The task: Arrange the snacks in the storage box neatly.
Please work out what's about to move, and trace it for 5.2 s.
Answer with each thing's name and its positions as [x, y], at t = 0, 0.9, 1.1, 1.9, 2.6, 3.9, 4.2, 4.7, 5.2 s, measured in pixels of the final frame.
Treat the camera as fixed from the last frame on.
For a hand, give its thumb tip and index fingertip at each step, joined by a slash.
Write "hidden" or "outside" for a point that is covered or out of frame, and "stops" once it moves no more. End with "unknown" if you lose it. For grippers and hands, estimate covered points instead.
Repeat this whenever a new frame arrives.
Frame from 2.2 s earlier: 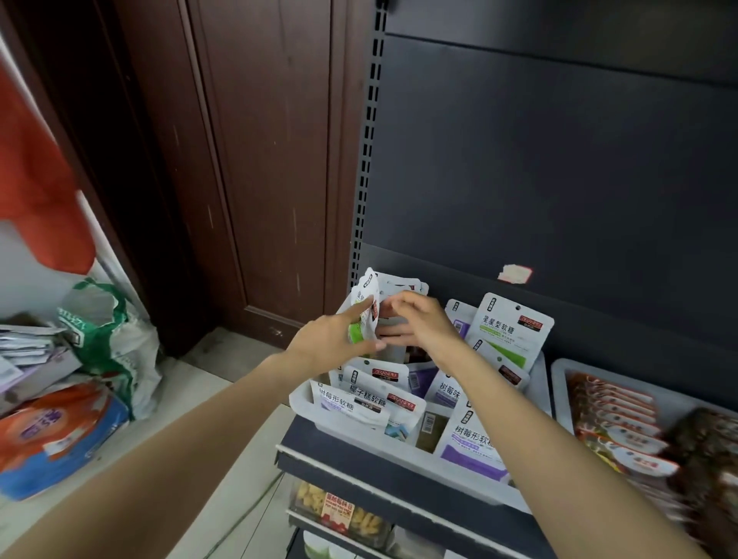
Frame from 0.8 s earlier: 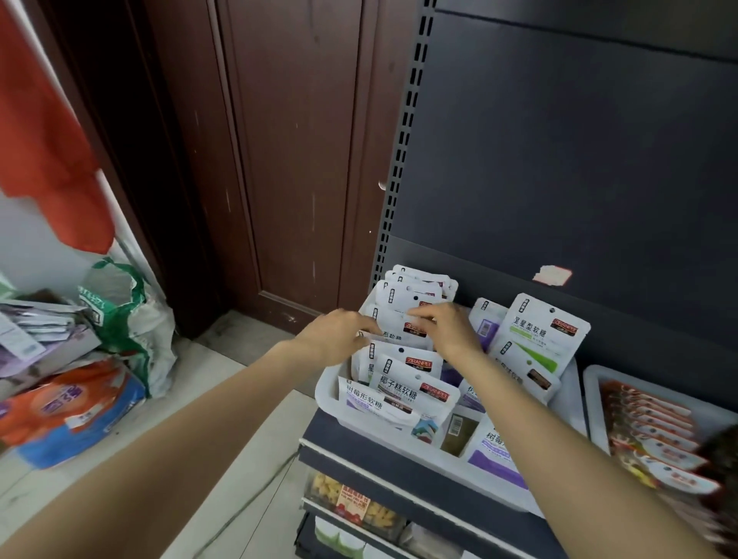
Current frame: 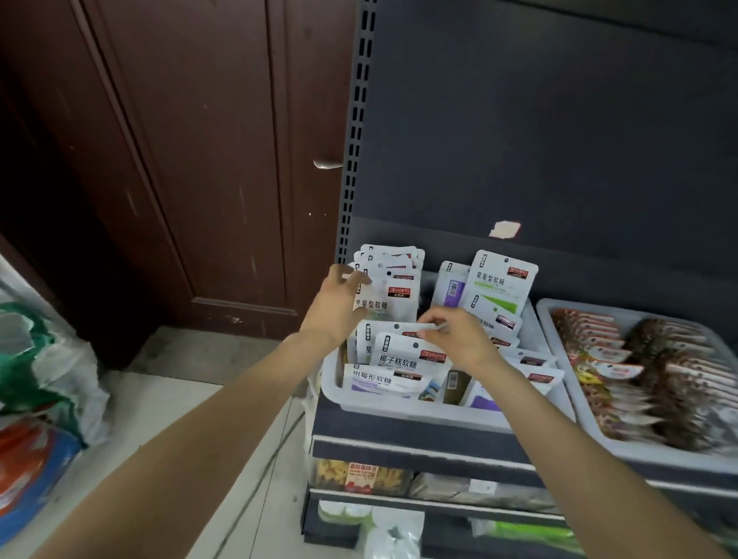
purple raspberry-flavor candy pouch: [395, 333] [391, 326] [386, 321] [435, 324] [397, 317] [419, 317] [397, 325] hidden hidden
coconut candy pouch: [412, 358] [412, 366] [403, 362] [412, 370] [412, 370] [369, 353] [355, 375] [336, 358] [336, 358]
raspberry-shaped gummy pouch: [385, 382] [385, 382] [385, 382] [385, 382] [385, 382] [385, 382] [385, 382] [385, 365] [429, 345]
left hand: [363, 308]/[367, 281] [354, 299]/[366, 291] [365, 317]/[373, 307] [414, 348]/[415, 318] [364, 302]/[365, 298] [349, 308]/[355, 305] [370, 381]/[376, 357] [372, 323]/[378, 322] [428, 379]/[428, 333]
right hand: [418, 332]/[415, 326] [433, 356]/[428, 357] [426, 349]/[433, 363] [474, 321]/[472, 328] [429, 324]/[429, 326] [437, 328]/[429, 309] [411, 346]/[409, 322] [409, 354]/[413, 340] [461, 331]/[458, 346]

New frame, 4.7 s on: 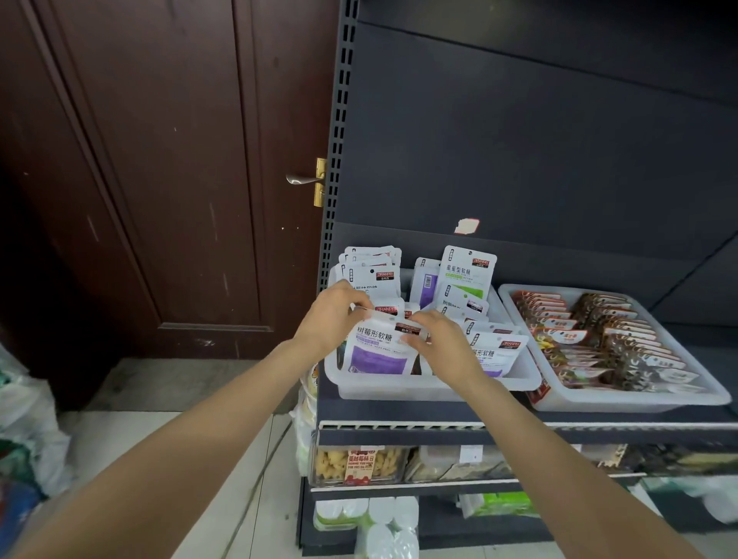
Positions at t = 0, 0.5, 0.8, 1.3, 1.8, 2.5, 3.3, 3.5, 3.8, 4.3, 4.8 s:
raspberry-shaped gummy pouch: [382, 347] [419, 324] [401, 321] [381, 310] [381, 346] [371, 331] [394, 324] stops
purple candy pouch with barcode: [426, 282] [426, 282] [426, 282] [426, 282] [426, 282] [426, 282] [426, 282] [426, 282] [426, 282] [426, 282] [442, 276]
purple raspberry-flavor candy pouch: [465, 303] [465, 303] [465, 303] [465, 303] [465, 303] [467, 294] [480, 302] [500, 304] [482, 297] [486, 294] [459, 301]
left hand: [368, 310]/[373, 309] [421, 351]/[415, 316] [417, 339]/[411, 305] [357, 313]/[366, 314] [373, 334]/[384, 288] [413, 332]/[417, 295] [407, 328]/[402, 297] [404, 327]/[399, 297] [404, 327]/[400, 298] [415, 324]/[407, 290] [437, 284]/[421, 262]
right hand: [402, 334]/[403, 323] [443, 310]/[442, 321] [421, 288]/[408, 305] [410, 303]/[418, 301] [403, 341]/[409, 344] [445, 324]/[454, 290] [422, 333]/[417, 316] [449, 321]/[442, 315] [428, 325]/[403, 308] [439, 289]/[431, 285] [481, 277]/[482, 277]

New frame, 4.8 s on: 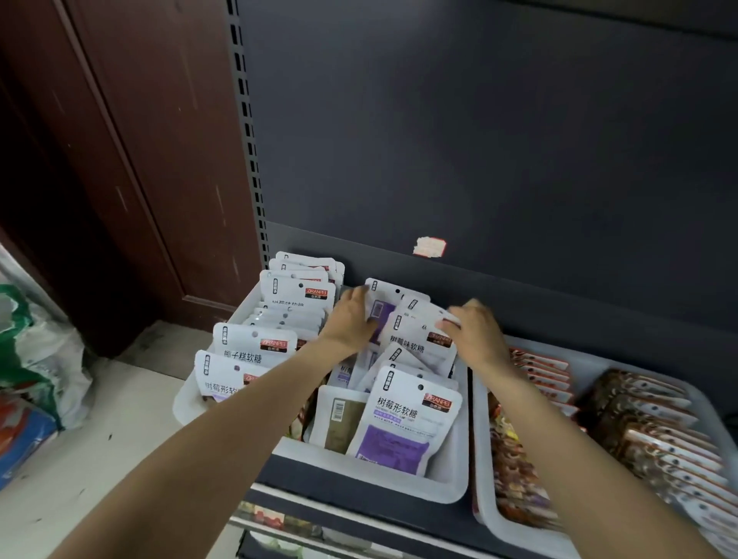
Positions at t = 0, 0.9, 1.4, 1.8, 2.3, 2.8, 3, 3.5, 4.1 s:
purple candy pouch with barcode: [385, 308] [381, 312] [386, 298] [390, 294] [390, 294] hidden hidden hidden hidden
chocolate candy pouch: hidden hidden hidden hidden [364, 337] [370, 309] [370, 309] [368, 298] [368, 298]
left hand: [376, 317]/[367, 285] [359, 315]/[362, 313] [371, 294]/[372, 287] [376, 294]/[374, 288] [353, 318]/[364, 319] [371, 281]/[376, 282] [377, 286]/[381, 289] [358, 327]/[362, 310] [377, 349]/[384, 319]
right hand: [438, 319]/[445, 318] [441, 315]/[443, 317] [438, 313]/[416, 296] [426, 313]/[430, 297] [431, 316]/[430, 311] [438, 311]/[436, 310] [425, 315]/[423, 304] [433, 314]/[430, 298] [418, 350]/[425, 333]

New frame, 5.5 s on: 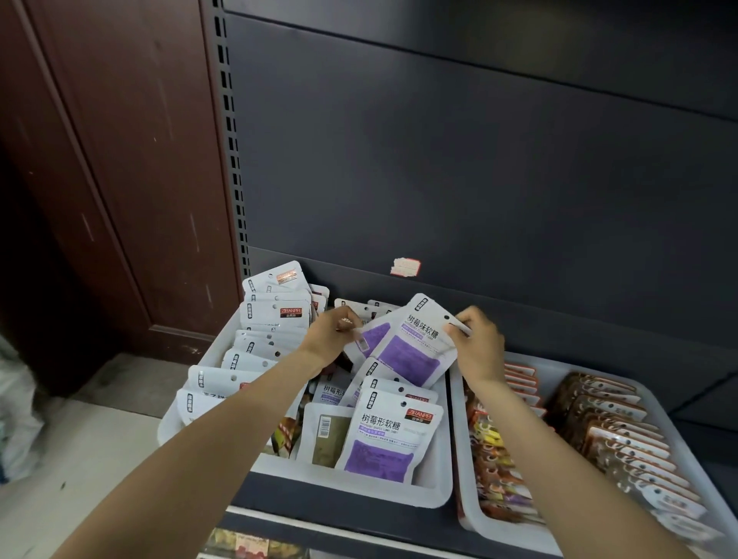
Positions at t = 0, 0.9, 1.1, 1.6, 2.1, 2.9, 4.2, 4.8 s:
green-label star gummy pouch: hidden [378, 325] [378, 322] [379, 324] [395, 314] hidden hidden hidden
purple raspberry-flavor candy pouch: [422, 341] [398, 349] [399, 346] [399, 347] [403, 351] [416, 349] [414, 356] [374, 336]
raspberry-shaped gummy pouch: [332, 392] [337, 384] [336, 384] [335, 382] [330, 358] [359, 331] [339, 300] [320, 291]
left hand: [357, 334]/[360, 332] [344, 389]/[349, 348] [345, 390]/[344, 360] [344, 380]/[347, 365] [335, 338]/[338, 323] [360, 322]/[362, 304] [328, 272]/[326, 272] [311, 264]/[311, 265]
right hand: [447, 323]/[455, 326] [390, 372]/[388, 314] [393, 376]/[391, 315] [399, 373]/[392, 312] [408, 366]/[394, 324] [399, 321]/[399, 326] [415, 353]/[404, 345] [379, 337]/[383, 316]

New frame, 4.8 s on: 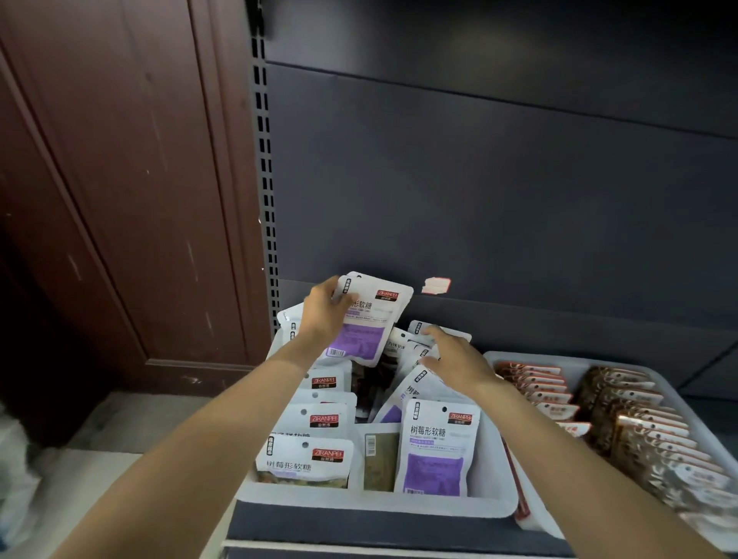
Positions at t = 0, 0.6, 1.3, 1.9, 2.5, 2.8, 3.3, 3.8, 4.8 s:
purple raspberry-flavor candy pouch: [417, 355] [420, 357] [405, 367] [452, 377] [427, 362] [446, 376] [458, 374] [458, 406] [451, 386]
raspberry-shaped gummy pouch: [368, 319] [369, 311] [363, 313] [437, 331] [441, 329] [451, 332] stops
raspberry-shaped gummy pouch: [438, 448] [438, 448] [438, 448] [438, 448] [438, 448] [438, 448] [439, 448] [465, 484] [453, 477]
olive-green candy pouch: [378, 456] [378, 456] [378, 456] [378, 456] [378, 456] [378, 456] [378, 456] [409, 483] hidden
left hand: [353, 292]/[351, 293] [346, 285]/[347, 288] [328, 288]/[334, 290] [418, 324]/[411, 321] [404, 324]/[414, 318] [394, 351]/[386, 340] [432, 421]/[418, 363] [443, 495]/[433, 493] [413, 391]/[401, 375]
right hand: [423, 355]/[421, 334] [449, 347]/[421, 334] [426, 352]/[398, 354] [444, 377]/[445, 360] [439, 350]/[441, 350] [455, 377]/[462, 346] [450, 431]/[458, 374] [474, 425]/[469, 378] [432, 463]/[440, 374]

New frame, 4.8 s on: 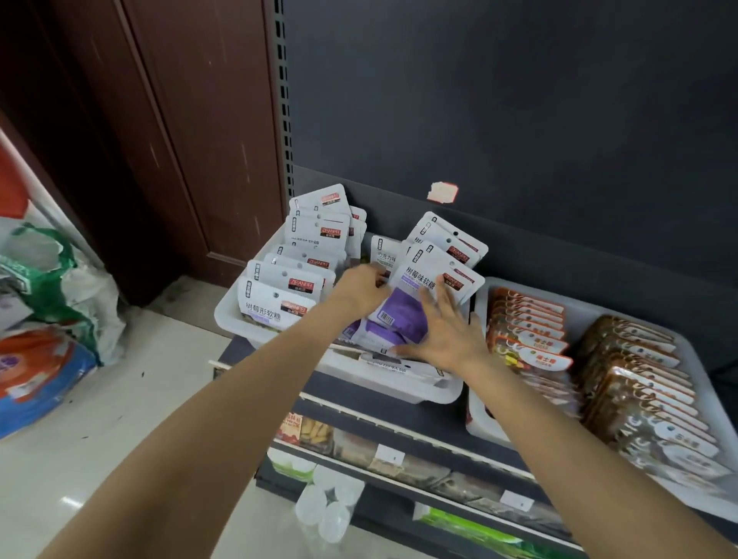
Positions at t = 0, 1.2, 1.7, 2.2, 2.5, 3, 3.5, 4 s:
purple raspberry-flavor candy pouch: [427, 290] [430, 283] [433, 281] [446, 278] [450, 271] [421, 267] [439, 271] [446, 275]
purple gummy pouch with berry picture: [376, 334] [389, 330] [385, 329] [393, 319] [412, 318] [419, 314] [419, 337] [422, 350]
raspberry-shaped gummy pouch: hidden hidden hidden hidden hidden [374, 314] [385, 315] [401, 308]
left hand: [386, 285]/[383, 274] [371, 344]/[360, 306] [376, 321]/[376, 296] [382, 308]/[377, 276] [381, 331]/[397, 290] [389, 313]/[362, 264] [370, 318]/[368, 280] [375, 348]/[358, 293]
right hand: [387, 350]/[421, 280] [434, 311]/[410, 270] [430, 314]/[413, 268] [404, 305]/[408, 268] [397, 333]/[397, 271] [446, 294]/[420, 277] [415, 312]/[381, 269] [401, 334]/[395, 293]

